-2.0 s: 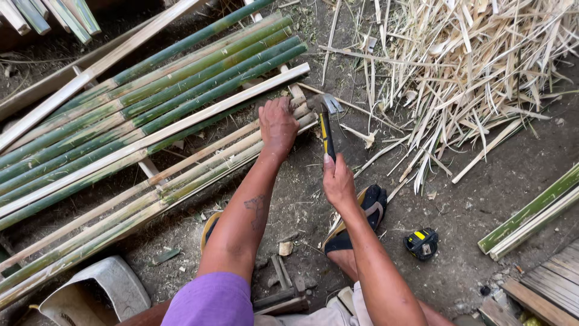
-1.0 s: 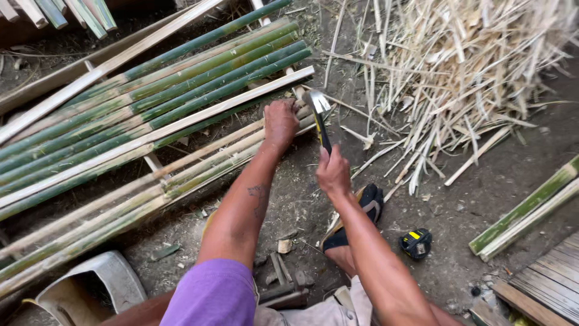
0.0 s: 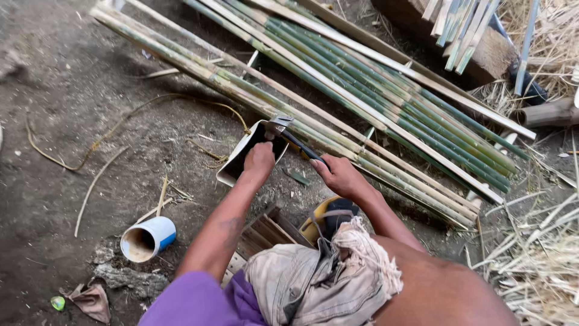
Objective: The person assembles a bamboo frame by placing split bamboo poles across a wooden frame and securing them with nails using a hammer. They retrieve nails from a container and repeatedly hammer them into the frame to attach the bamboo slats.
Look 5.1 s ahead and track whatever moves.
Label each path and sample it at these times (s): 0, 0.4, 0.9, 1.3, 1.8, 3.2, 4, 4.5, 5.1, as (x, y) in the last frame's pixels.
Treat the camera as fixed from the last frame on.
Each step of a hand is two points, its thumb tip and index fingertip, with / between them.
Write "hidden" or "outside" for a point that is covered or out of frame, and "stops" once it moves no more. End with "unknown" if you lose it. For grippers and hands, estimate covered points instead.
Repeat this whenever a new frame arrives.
claw hammer with yellow and black handle: (299, 145) (308, 153) (382, 176) (381, 178) (386, 183) (381, 172) (300, 159) (307, 165) (405, 187)
pale tan bamboo slat: (303, 101) (303, 101) (303, 101) (303, 101) (303, 109) (294, 112) (304, 112) stops
left hand: (269, 149)/(268, 152) (273, 144)/(273, 143) (361, 136)/(363, 132) (362, 144)/(364, 143) (362, 143)/(364, 144) (352, 146)/(354, 143) (260, 152)/(261, 149) (262, 151)/(258, 152) (380, 129)/(379, 126)
right hand: (314, 162)/(324, 170) (320, 171)/(329, 181) (379, 193)/(378, 203) (380, 196)/(375, 204) (381, 195)/(378, 200) (379, 186)/(376, 194) (313, 174)/(322, 180) (318, 182)/(324, 189) (399, 200)/(399, 209)

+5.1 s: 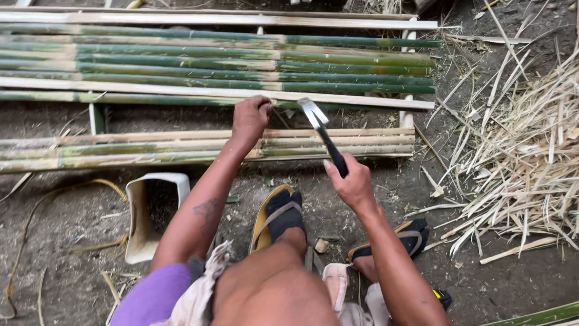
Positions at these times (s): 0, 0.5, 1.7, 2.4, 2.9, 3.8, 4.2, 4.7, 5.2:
claw hammer with yellow and black handle: (328, 145) (327, 88) (355, 58) (435, 109) (433, 117) (431, 126) (430, 126) (428, 124) (430, 130)
yellowish-green bamboo slat: hidden hidden (182, 51) (173, 127) (172, 128) (171, 133) (185, 128) (197, 127) (204, 128)
left hand: (272, 100)/(271, 97) (245, 99)/(245, 94) (226, 67)/(222, 62) (254, 117)/(257, 112) (239, 116)/(241, 113) (235, 108)/(238, 111) (264, 101)/(269, 99) (422, 111)/(427, 109) (406, 118)/(411, 111)
right hand: (328, 163)/(336, 169) (327, 102)/(336, 96) (338, 76)/(349, 76) (422, 124)/(424, 119) (411, 116)/(420, 115) (408, 119)/(417, 119) (406, 121)/(414, 121) (409, 113)/(416, 117) (410, 116)/(416, 121)

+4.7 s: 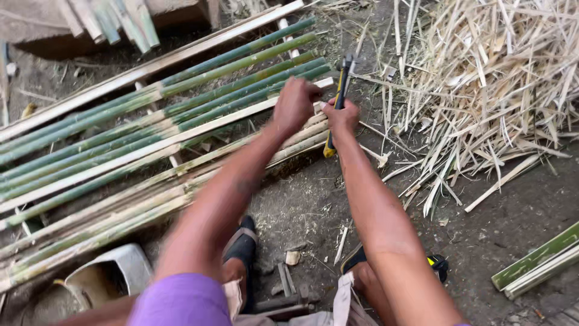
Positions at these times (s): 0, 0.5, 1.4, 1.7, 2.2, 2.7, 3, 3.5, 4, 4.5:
claw hammer with yellow and black handle: (340, 98) (343, 103) (337, 134) (340, 139) (352, 126) (365, 137) (371, 130) (347, 139) (338, 129) (178, 184)
left hand: (319, 91)/(324, 87) (312, 102)/(313, 94) (319, 107)/(319, 100) (319, 108)/(319, 103) (309, 113)/(315, 97) (312, 113)/(315, 99) (312, 115)/(314, 99) (312, 112)/(314, 98) (307, 109)/(314, 105) (99, 184)/(101, 177)
right hand: (317, 96)/(326, 96) (318, 99)/(327, 100) (336, 158)/(343, 161) (342, 162)/(348, 165) (352, 146)/(357, 152) (365, 149)/(348, 157) (367, 148)/(356, 156) (343, 154)/(347, 162) (336, 147)/(341, 158) (194, 199)/(212, 200)

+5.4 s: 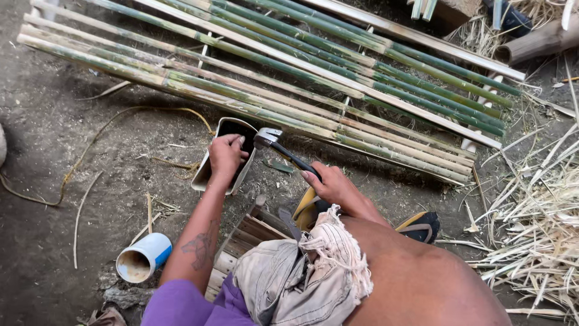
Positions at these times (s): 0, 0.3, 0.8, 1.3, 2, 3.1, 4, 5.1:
claw hammer with yellow and black handle: (291, 157) (302, 150) (366, 142) (367, 144) (371, 148) (363, 138) (279, 150) (393, 118)
left hand: (243, 137)/(243, 136) (245, 134)/(243, 133) (337, 107)/(335, 103) (341, 114)/(342, 112) (339, 114)/(341, 113) (335, 112)/(337, 107) (239, 142)/(235, 140) (355, 80)/(357, 78)
right hand: (303, 173)/(310, 178) (313, 167)/(319, 172) (365, 161)/(366, 169) (367, 159)/(366, 169) (367, 164)/(364, 170) (361, 160)/(359, 164) (294, 164)/(303, 165) (391, 131)/(393, 135)

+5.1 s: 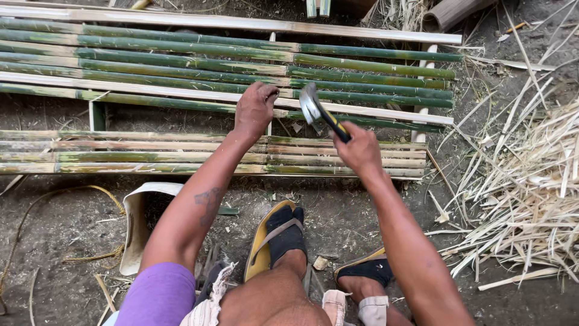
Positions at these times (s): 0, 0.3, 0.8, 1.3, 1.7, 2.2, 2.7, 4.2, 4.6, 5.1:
claw hammer with yellow and black handle: (331, 120) (329, 61) (355, 73) (390, 127) (448, 134) (446, 138) (441, 134) (434, 178) (427, 171) (428, 184)
green bamboo slat: (181, 47) (183, 46) (176, 63) (178, 123) (190, 123) (185, 125) (185, 125) (220, 127) (212, 128) (208, 127)
left hand: (277, 92)/(278, 89) (269, 59)/(272, 53) (256, 44)/(260, 47) (254, 113)/(258, 109) (257, 109)/(258, 109) (255, 107)/(257, 102) (261, 109)/(264, 105) (418, 135)/(417, 130) (414, 135)/(413, 131) (401, 137)/(406, 129)
right hand: (332, 136)/(337, 138) (336, 70)/(336, 56) (342, 89)/(356, 94) (383, 137)/(395, 129) (425, 138)/(431, 138) (424, 134)/(430, 135) (420, 137)/(425, 138) (424, 197)/(417, 197) (420, 190)/(412, 195) (418, 204)/(410, 206)

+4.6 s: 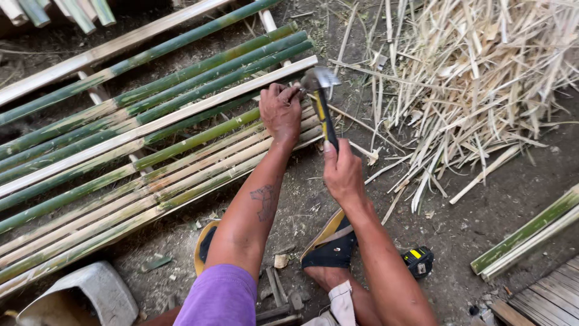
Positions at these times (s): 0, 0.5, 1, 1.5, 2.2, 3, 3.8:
claw hammer with yellow and black handle: (327, 120) (333, 133) (328, 116) (323, 111) (154, 190) (149, 245) (200, 163)
green bamboo slat: (65, 199) (63, 199) (67, 197) (62, 196) (35, 199) (35, 199) (48, 198)
left hand: (300, 89)/(298, 86) (290, 98)/(289, 87) (291, 96)/(290, 86) (297, 89)/(293, 82) (26, 197)/(30, 187) (103, 259)/(105, 262) (143, 152)/(143, 145)
right hand: (327, 143)/(328, 150) (331, 158)/(330, 162) (323, 144)/(325, 145) (325, 135)/(331, 138) (174, 208)/(190, 207) (169, 254)/(189, 244) (212, 182)/(225, 179)

